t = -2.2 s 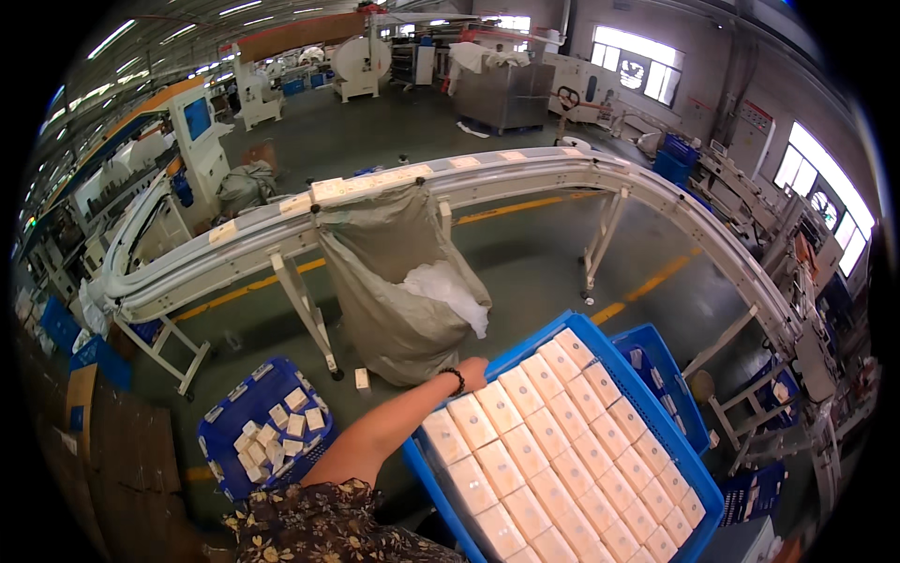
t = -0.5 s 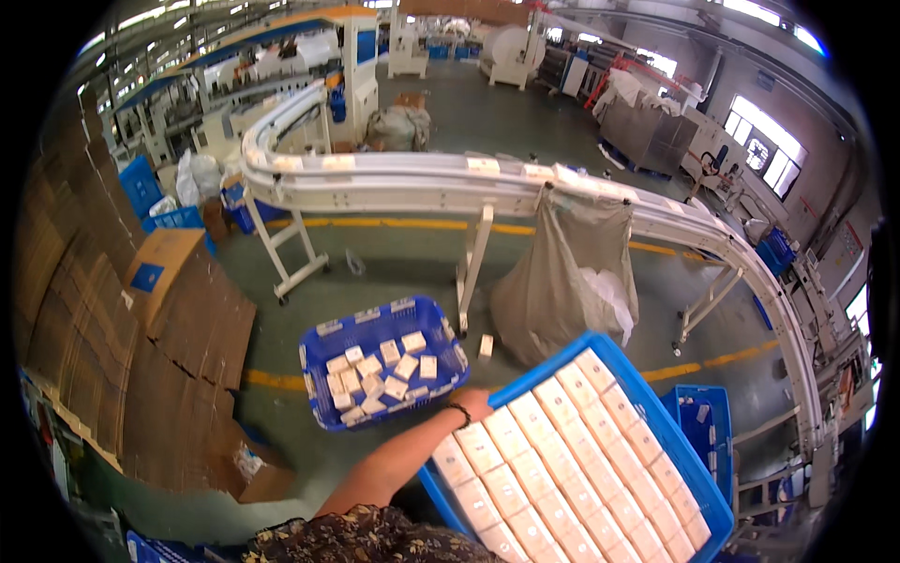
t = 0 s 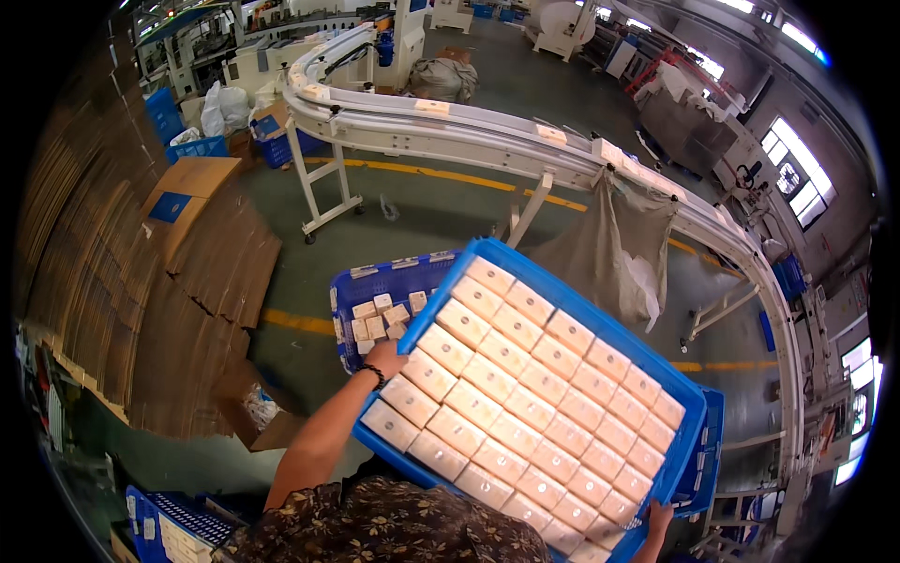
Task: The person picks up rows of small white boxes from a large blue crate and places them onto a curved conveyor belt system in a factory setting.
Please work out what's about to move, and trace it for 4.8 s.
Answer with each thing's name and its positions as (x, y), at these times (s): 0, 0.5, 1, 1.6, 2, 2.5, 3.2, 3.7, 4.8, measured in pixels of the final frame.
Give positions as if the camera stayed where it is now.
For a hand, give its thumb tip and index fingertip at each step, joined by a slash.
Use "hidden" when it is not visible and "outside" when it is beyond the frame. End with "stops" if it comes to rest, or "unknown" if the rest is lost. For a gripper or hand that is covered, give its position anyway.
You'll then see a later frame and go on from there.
large blue crate of white packs: (527, 408) (450, 360) (436, 356) (425, 363) (432, 335) (412, 308) (393, 302) (370, 310) (377, 280)
first row of white packs: (588, 342) (472, 303) (456, 298) (454, 304) (473, 282) (455, 257) (436, 269) (430, 284) (437, 251)
second row of white packs: (571, 369) (468, 329) (450, 322) (444, 328) (456, 304) (437, 272) (411, 273) (405, 285) (413, 252)
left hand: (407, 357)/(401, 353) (321, 346)/(310, 342) (306, 338)/(296, 334) (310, 316)/(307, 308) (321, 255)/(321, 247) (289, 246)/(295, 228) (314, 207)/(320, 202) (331, 193)/(330, 186) (326, 174)/(335, 166)
right hand: (653, 499)/(650, 507) (574, 424)/(576, 429) (562, 423)/(568, 428) (535, 458)/(535, 461) (508, 467)/(506, 468) (495, 429)/(491, 433) (407, 439)/(402, 442) (344, 452)/(344, 458) (333, 415)/(336, 438)

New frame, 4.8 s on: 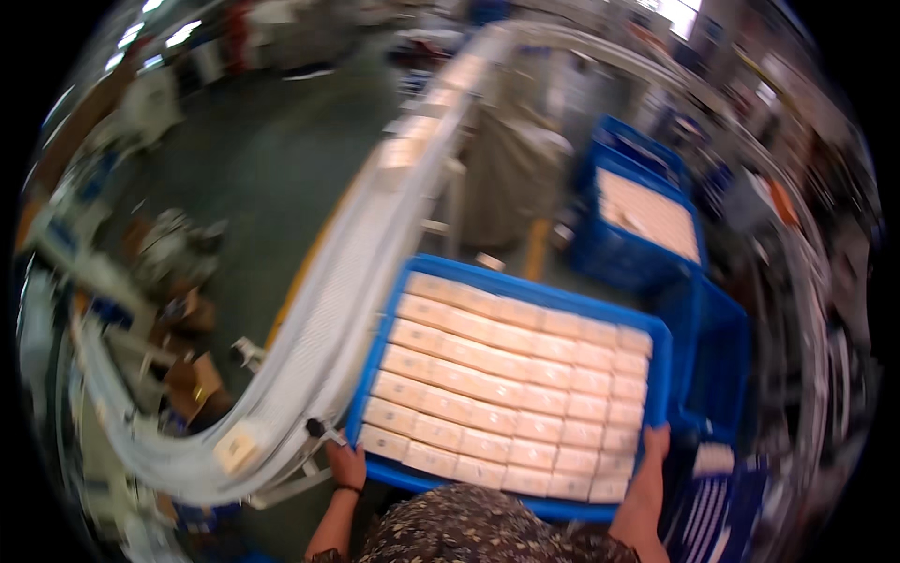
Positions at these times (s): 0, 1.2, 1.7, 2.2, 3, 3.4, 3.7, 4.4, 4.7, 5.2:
first row of white packs: (532, 315) (540, 324) (540, 326) (546, 322) (614, 311) (413, 343) (267, 357) (269, 375) (284, 394) (175, 466)
left hand: (364, 445)/(350, 430) (449, 310)/(463, 299) (451, 316)/(467, 302) (457, 316)/(470, 296) (494, 281)/(507, 257) (325, 344)/(310, 319) (232, 434)/(215, 412) (261, 456)/(231, 409) (253, 457)/(236, 425) (289, 407)/(260, 363)
right hand: (653, 430)/(668, 426) (619, 374)/(627, 348) (614, 379)/(624, 351) (614, 368)/(629, 345) (773, 391)/(800, 374) (690, 301)/(707, 262) (439, 259)/(411, 215) (411, 300)/(389, 259) (456, 278)/(442, 234) (345, 331)/(313, 315)

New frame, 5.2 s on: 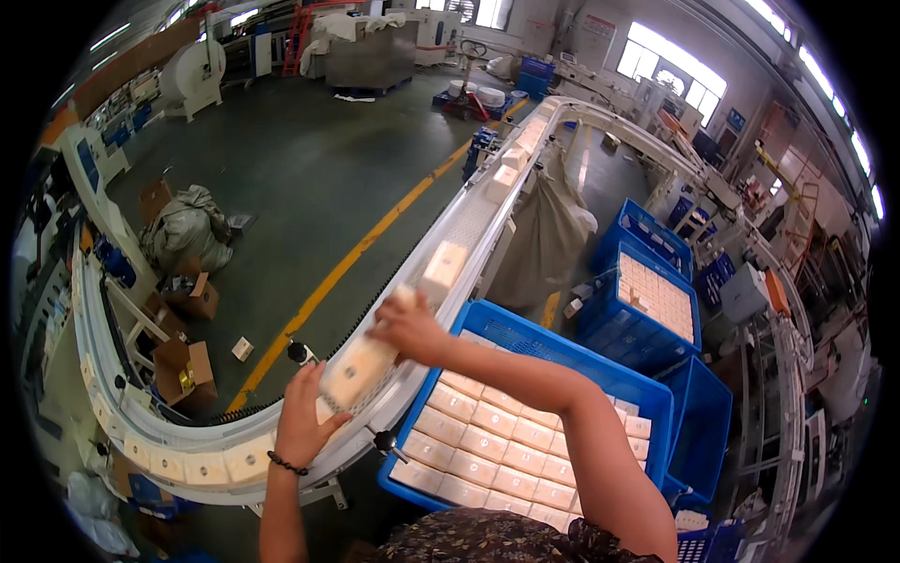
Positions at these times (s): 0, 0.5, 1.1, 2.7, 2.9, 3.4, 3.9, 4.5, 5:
white tissue pack: (502, 183) (502, 183) (438, 314) (714, 454) (655, 465) (381, 350) (304, 430) (222, 489) hidden
white tissue pack: (444, 267) (444, 267) (368, 364) (494, 444) (462, 434) (352, 456) (271, 447) (435, 422) (525, 458)
left hand: (345, 422)/(323, 372) (331, 391)/(319, 365) (382, 396)/(344, 370) (507, 484)/(473, 429) (471, 470)/(440, 423) (355, 489)/(308, 456) (254, 472)/(285, 438) (407, 428)/(463, 429) (510, 450)/(546, 475)
right hand: (402, 356)/(374, 334) (389, 365)/(369, 339) (434, 355)/(412, 341) (601, 445)/(633, 418) (571, 438)/(602, 410) (449, 310)/(427, 293) (375, 395)/(348, 375) (506, 456)/(509, 430) (553, 456)/(556, 440)

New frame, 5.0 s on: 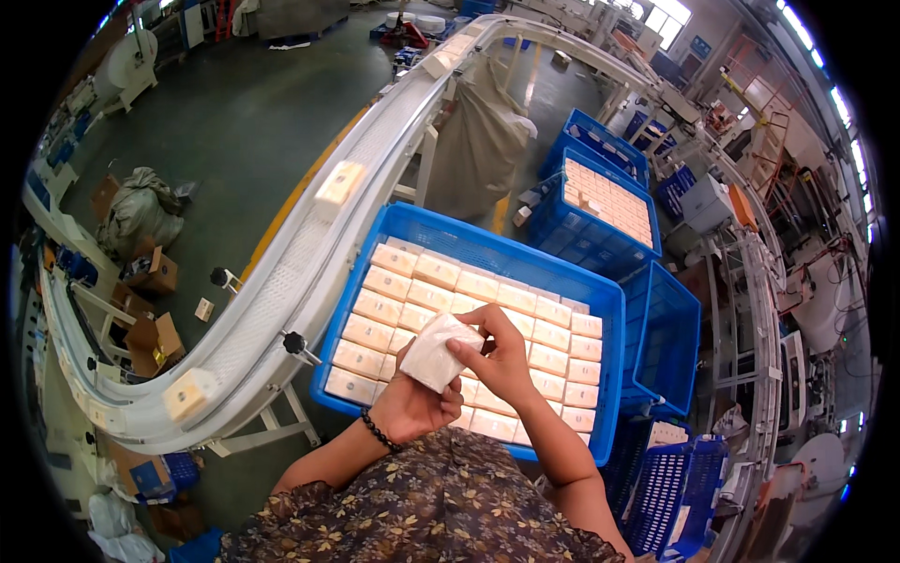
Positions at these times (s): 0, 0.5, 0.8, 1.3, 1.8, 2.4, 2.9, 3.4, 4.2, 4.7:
white tissue pack: (440, 350) (467, 376) (461, 368) (448, 367) (436, 368) (404, 344) (396, 353) (238, 330) (207, 376) hidden
left hand: (416, 339)/(458, 367) (440, 354)/(477, 385) (432, 348)/(473, 377) (421, 350)/(463, 375) (430, 398)/(422, 343) (405, 365)/(379, 318) (385, 356)/(368, 315) (240, 357)/(213, 320) (387, 288)/(394, 263) (401, 286)/(419, 257)
right hand: (455, 340)/(459, 323) (481, 361)/(477, 341) (483, 360)/(483, 347) (473, 352)/(473, 350) (463, 388)/(479, 340) (444, 360)/(442, 331) (415, 380)/(435, 345) (458, 402)/(454, 389) (524, 367)/(525, 354) (563, 343)/(563, 313)

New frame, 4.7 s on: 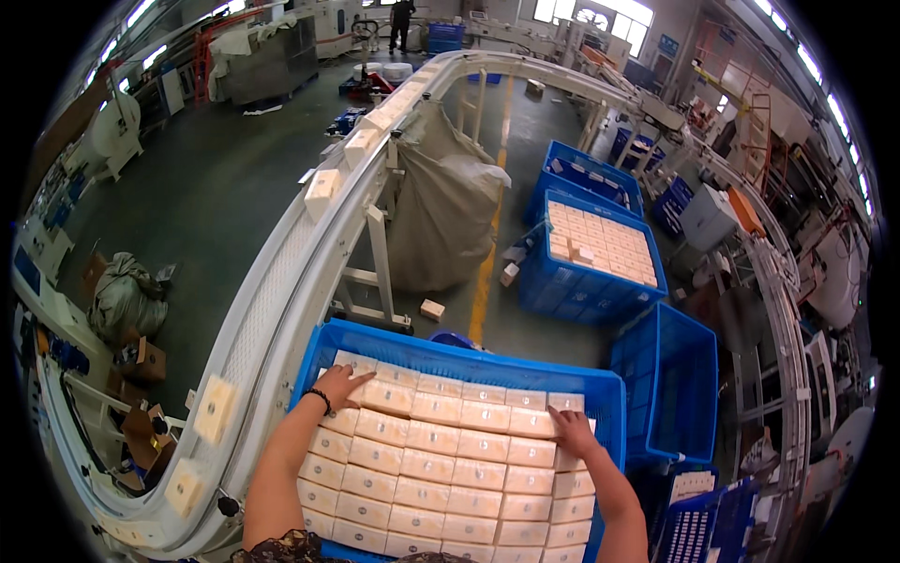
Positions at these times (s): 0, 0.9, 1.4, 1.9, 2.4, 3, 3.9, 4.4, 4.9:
second row of white packs: (460, 412) (459, 414) (451, 436) (196, 528) (187, 501) (174, 489) hidden hidden hidden
left hand: (355, 406)/(372, 372) (374, 412)/(376, 384) (371, 403)/(375, 374) (224, 464)/(190, 439) (186, 542)/(143, 498) (160, 533)/(153, 526) (199, 497)/(169, 467) (179, 527)/(169, 504) (307, 489)/(300, 461)
right hand: (552, 442)/(550, 409) (543, 440)/(553, 413) (655, 456)/(684, 430) (581, 441)/(567, 403) (249, 460)/(214, 427) (269, 440)/(233, 408) (189, 484)/(171, 453) (268, 481)/(253, 473) (424, 535)/(417, 528)

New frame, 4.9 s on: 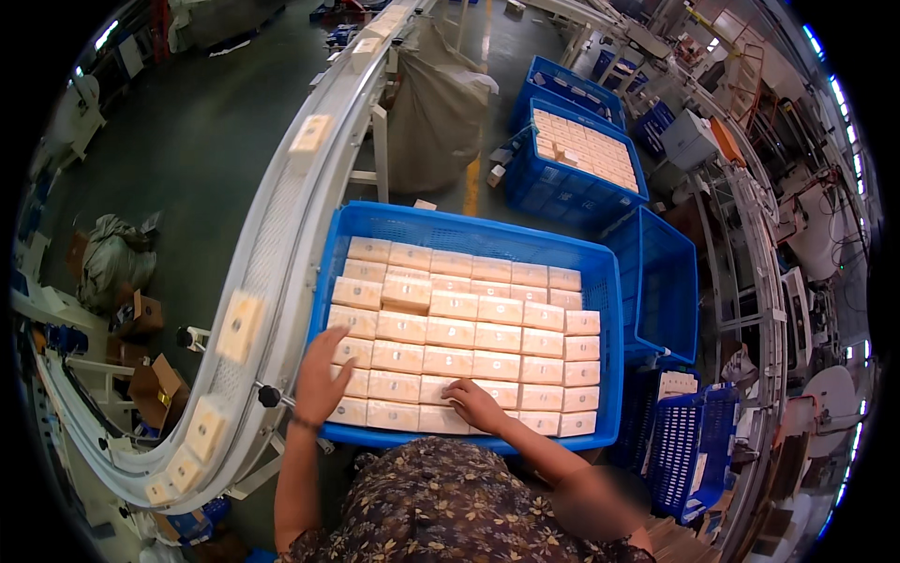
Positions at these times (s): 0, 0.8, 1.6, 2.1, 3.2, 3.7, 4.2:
pair of white packs: (382, 294) (381, 280) (220, 319) (186, 459) (112, 507) hidden hidden
pair of white packs: (477, 307) (470, 307) (458, 239) (288, 168) (225, 386) (169, 493) hidden
white tissue pack: hidden hidden hidden hidden (275, 179) (225, 288) (218, 360)
left hand: (343, 363)/(335, 333) (395, 299)/(387, 268) (250, 317)/(221, 318) (207, 456)/(180, 445) (213, 365)/(190, 350) (230, 287)/(218, 286) (189, 379)/(221, 330)
right hand: (451, 405)/(444, 398) (458, 321)/(467, 294) (463, 255)/(472, 216) (322, 189)/(305, 153) (290, 372)/(273, 359) (472, 416)/(469, 406) (476, 420)/(470, 412)

